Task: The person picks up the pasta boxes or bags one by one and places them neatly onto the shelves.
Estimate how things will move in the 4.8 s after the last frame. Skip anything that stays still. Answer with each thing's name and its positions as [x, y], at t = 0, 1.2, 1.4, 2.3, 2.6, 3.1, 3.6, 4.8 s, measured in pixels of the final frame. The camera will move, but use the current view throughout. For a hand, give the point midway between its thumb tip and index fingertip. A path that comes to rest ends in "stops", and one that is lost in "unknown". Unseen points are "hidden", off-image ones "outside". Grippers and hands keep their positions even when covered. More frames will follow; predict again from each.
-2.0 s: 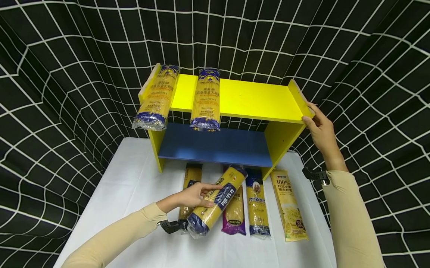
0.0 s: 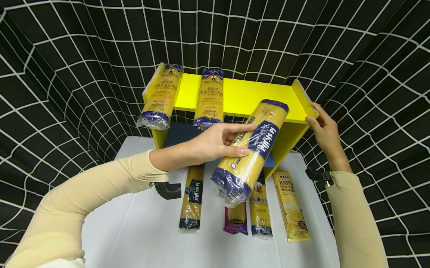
yellow spaghetti bag with blue ends and oval label: [253, 149] [257, 111] [257, 111] [257, 115] stops
left hand: [256, 139] [264, 102] [264, 103] [264, 108] [265, 109] [264, 108] [265, 113] [264, 125]

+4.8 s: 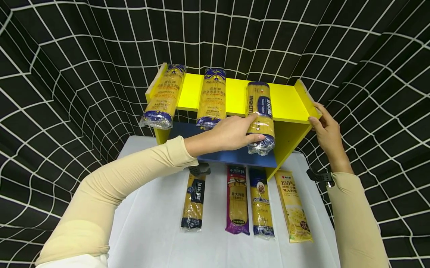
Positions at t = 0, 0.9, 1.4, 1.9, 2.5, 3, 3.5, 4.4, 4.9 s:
yellow spaghetti bag with blue ends and oval label: [260, 116] [261, 115] [262, 111] [263, 108] [263, 104] stops
left hand: [266, 125] [267, 122] [269, 117] [269, 113] [269, 110] [269, 109] [268, 107] [268, 179] [218, 198]

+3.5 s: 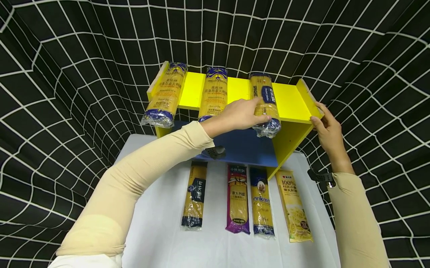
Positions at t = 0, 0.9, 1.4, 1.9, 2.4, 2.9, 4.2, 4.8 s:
flat La Sicilia pasta bag with navy ends: [195, 194] [195, 194] [195, 194] [195, 193] [196, 192] [197, 193] [197, 192] [204, 193]
left hand: [270, 107] [269, 179] [219, 197] [201, 190] [202, 189] [203, 189] [201, 191] [207, 191]

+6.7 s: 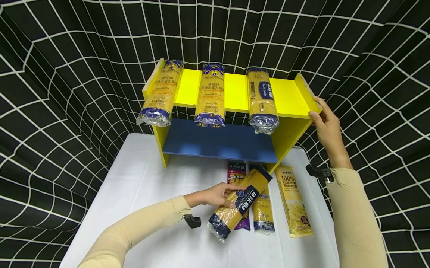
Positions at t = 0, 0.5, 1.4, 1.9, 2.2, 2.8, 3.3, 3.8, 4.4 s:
flat La Sicilia pasta bag with navy ends: [241, 202] [245, 197] [268, 185] [278, 176] [286, 168] [296, 140] [298, 127] [300, 119] [299, 111]
left hand: [245, 198] [250, 193] [270, 179] [280, 168] [287, 158] [298, 131] [302, 117] [306, 109] [307, 106]

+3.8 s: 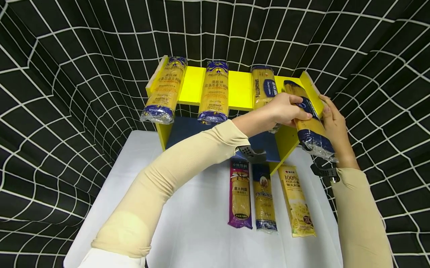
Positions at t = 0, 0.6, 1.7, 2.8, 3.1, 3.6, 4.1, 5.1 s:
flat La Sicilia pasta bag with navy ends: [306, 118] [305, 110] [308, 107] [304, 107] [303, 107] [303, 106] [303, 106] [305, 103]
left hand: [312, 108] [313, 105] [312, 106] [310, 109] [318, 115] [316, 126] [314, 126] [317, 120]

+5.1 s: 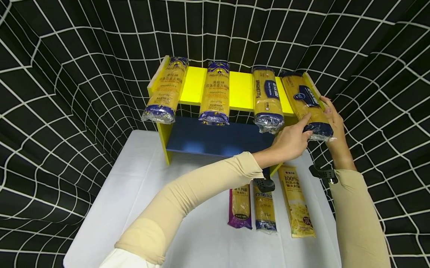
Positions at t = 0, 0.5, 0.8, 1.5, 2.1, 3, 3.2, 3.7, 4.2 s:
left hand: [317, 121] [317, 117] [316, 114] [327, 119] [320, 118] [165, 56] [155, 67] [156, 80] [157, 81]

